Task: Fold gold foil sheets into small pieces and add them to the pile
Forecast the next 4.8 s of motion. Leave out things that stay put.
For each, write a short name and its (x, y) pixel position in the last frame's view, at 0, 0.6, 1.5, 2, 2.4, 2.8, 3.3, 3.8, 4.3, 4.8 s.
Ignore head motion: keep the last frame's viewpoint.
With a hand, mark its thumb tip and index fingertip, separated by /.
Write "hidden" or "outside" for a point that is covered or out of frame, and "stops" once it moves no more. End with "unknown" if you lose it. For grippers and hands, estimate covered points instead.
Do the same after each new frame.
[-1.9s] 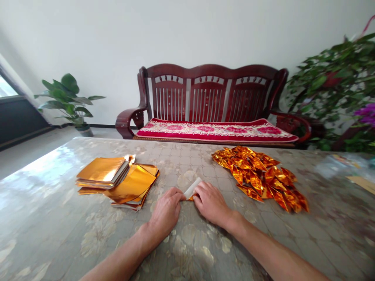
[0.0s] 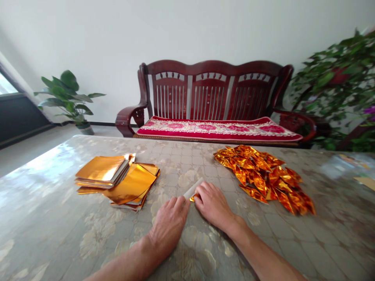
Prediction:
left hand: (182, 213)/(188, 206) (174, 204)/(185, 198) (181, 200)/(188, 198) (185, 198)/(186, 201) (185, 196)/(185, 201) (185, 196)/(185, 198) (193, 205)/(192, 206) (191, 207)/(192, 207) (191, 206)/(194, 202) (189, 208)/(195, 202)

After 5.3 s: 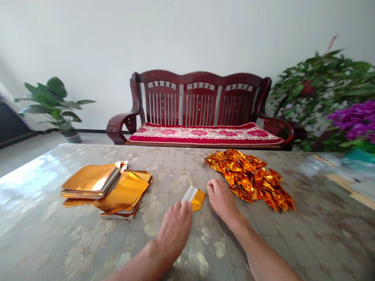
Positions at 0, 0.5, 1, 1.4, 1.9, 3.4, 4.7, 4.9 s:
folded gold foil sheet: (192, 200) (194, 204) (196, 204) (198, 207) (198, 209) (197, 212) stops
left hand: (184, 217)/(190, 212) (188, 213)/(188, 215) (191, 213)/(195, 209) (192, 215)/(197, 209) (197, 221)/(198, 219) (196, 221)/(197, 208) (194, 219)/(193, 211) (195, 217)/(194, 208)
right hand: (210, 185)/(208, 188) (203, 194)/(205, 196) (204, 193)/(203, 192) (205, 194)/(204, 197) (200, 196)/(201, 199) (199, 197)/(195, 200) (197, 199)/(194, 203) (199, 199)/(197, 206)

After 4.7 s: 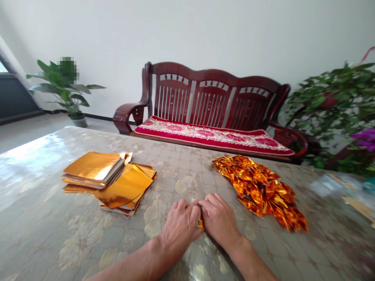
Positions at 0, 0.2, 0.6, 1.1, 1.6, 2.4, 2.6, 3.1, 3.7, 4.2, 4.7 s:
left hand: (197, 225)/(197, 216) (199, 223)/(198, 213) (199, 225)/(201, 211) (201, 225)/(205, 207) (200, 225)/(202, 202) (199, 225)/(202, 203) (199, 225)/(201, 203) (199, 225)/(201, 204) (199, 225)/(202, 208) (200, 225)/(201, 213) (199, 226)/(199, 217)
right hand: (202, 204)/(199, 208) (204, 205)/(202, 212) (208, 209)/(201, 212) (214, 214)/(206, 218) (212, 211)/(206, 213) (211, 212)/(207, 211) (210, 211)/(205, 211) (207, 212)/(204, 216) (206, 215)/(204, 217) (207, 216)/(203, 218) (211, 217)/(203, 220)

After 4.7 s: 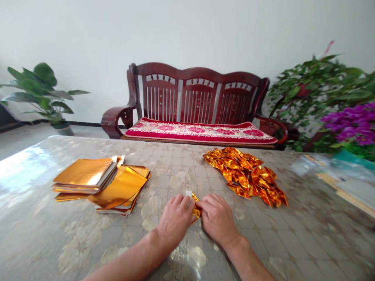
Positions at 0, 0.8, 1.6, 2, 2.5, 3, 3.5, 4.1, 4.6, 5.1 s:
left hand: (194, 214)/(193, 207) (194, 214)/(194, 206) (195, 214)/(194, 205) (194, 213)/(194, 206) (194, 214)/(194, 206) (195, 214)/(194, 207) (194, 212)/(195, 202) (184, 214)/(186, 216) (187, 210)/(187, 215) (183, 205)/(184, 196)
right hand: (204, 205)/(197, 208) (219, 203)/(210, 208) (201, 199)/(190, 194) (199, 199)/(191, 197) (207, 195)/(199, 184) (203, 202)/(202, 187) (204, 204)/(194, 206) (200, 207)/(197, 211) (200, 208)/(198, 215) (200, 200)/(195, 193)

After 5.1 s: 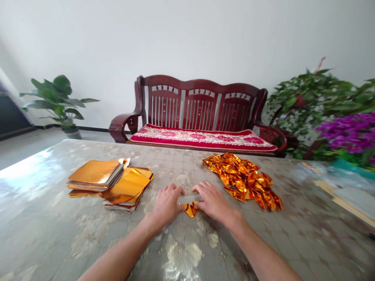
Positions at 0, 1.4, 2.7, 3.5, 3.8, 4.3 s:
folded gold foil sheet: (189, 205) (191, 209) (196, 204) (193, 197) (195, 196) (196, 204)
left hand: (182, 205)/(183, 197) (188, 207)/(182, 209) (195, 204)/(196, 209) (188, 197)/(190, 201) (189, 199)/(191, 204) (190, 197)/(190, 196)
right hand: (198, 201)/(194, 194) (197, 203)/(200, 209) (198, 203)/(202, 206) (195, 205)/(197, 202) (192, 199)/(194, 198) (201, 197)/(196, 198)

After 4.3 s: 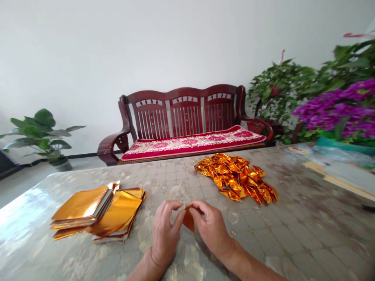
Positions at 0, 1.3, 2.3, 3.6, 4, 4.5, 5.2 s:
folded gold foil sheet: (188, 216) (186, 217) (189, 219) (190, 219) (191, 219) (188, 213) (183, 207)
left hand: (181, 210)/(181, 209) (183, 207)/(184, 209) (184, 209)/(186, 213) (183, 207)/(183, 211) (183, 204)/(184, 214) (182, 205)/(181, 211) (172, 201)/(171, 203)
right hand: (192, 208)/(188, 210) (188, 210)/(185, 206) (190, 209)/(187, 210) (189, 207)/(187, 209) (190, 208)/(186, 209) (191, 209)/(190, 201) (193, 206)/(191, 197)

